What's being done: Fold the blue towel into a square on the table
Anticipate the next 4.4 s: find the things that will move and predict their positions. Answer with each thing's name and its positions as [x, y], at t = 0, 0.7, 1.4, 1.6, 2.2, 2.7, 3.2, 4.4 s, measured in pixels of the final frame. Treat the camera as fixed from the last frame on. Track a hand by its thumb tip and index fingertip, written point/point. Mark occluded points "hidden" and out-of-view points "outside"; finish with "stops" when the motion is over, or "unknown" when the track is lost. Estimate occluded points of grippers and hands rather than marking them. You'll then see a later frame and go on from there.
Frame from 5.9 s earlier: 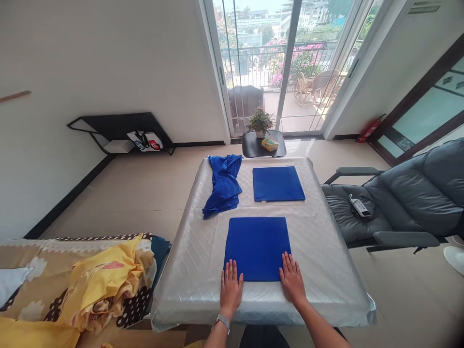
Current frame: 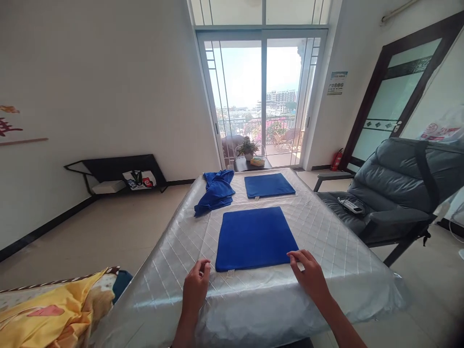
left hand: [208, 263]/[210, 263] [247, 253]/[250, 248] [238, 259]/[233, 244] [236, 263]/[229, 247] [258, 258]/[250, 241] [270, 256]/[264, 240] [239, 263]/[226, 247] [280, 241]/[271, 227]
right hand: [292, 258]/[287, 257] [281, 249]/[282, 236] [282, 251]/[282, 238] [282, 251]/[283, 238] [281, 253]/[284, 239] [282, 254]/[283, 240] [282, 253]/[284, 239] [279, 243]/[280, 231]

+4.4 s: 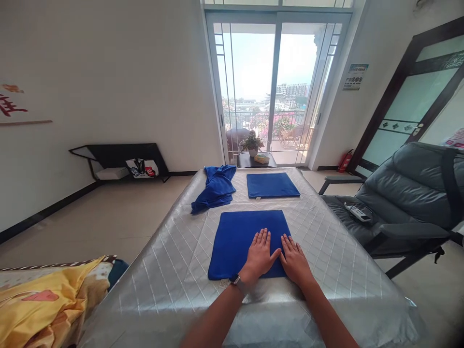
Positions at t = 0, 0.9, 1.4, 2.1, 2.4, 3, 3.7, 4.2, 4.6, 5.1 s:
left hand: [280, 250]/[271, 232] [233, 256]/[222, 240] [260, 235]/[253, 225] [237, 234]/[230, 224] [229, 230]/[221, 223] [228, 229]/[222, 222] [269, 224]/[266, 218] [277, 220]/[274, 214] [268, 221]/[262, 213] [252, 220]/[245, 213]
right hand: [279, 251]/[281, 237] [274, 237]/[276, 225] [276, 232]/[278, 222] unknown

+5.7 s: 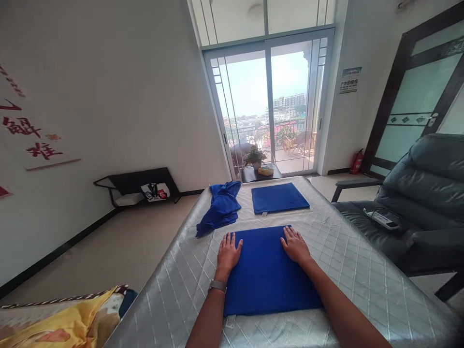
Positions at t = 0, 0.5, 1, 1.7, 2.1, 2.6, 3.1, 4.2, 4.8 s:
left hand: [242, 241]/[233, 233] [241, 240]/[231, 233] [240, 240]/[230, 233] [240, 241]/[230, 234] [240, 241]/[230, 234] [240, 241]/[231, 234] [239, 241]/[231, 234] [291, 237]/[289, 228] [279, 239]/[272, 230]

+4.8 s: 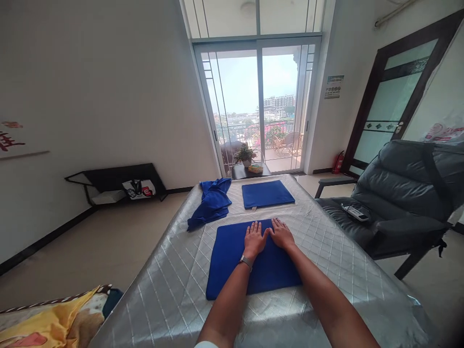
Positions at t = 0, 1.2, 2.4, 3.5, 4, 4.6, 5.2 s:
left hand: [267, 230]/[261, 223] [233, 233]/[226, 227] [281, 228]/[276, 220] [279, 226]/[271, 221] [273, 227]/[263, 221] [260, 228]/[250, 221] [244, 230]/[234, 223]

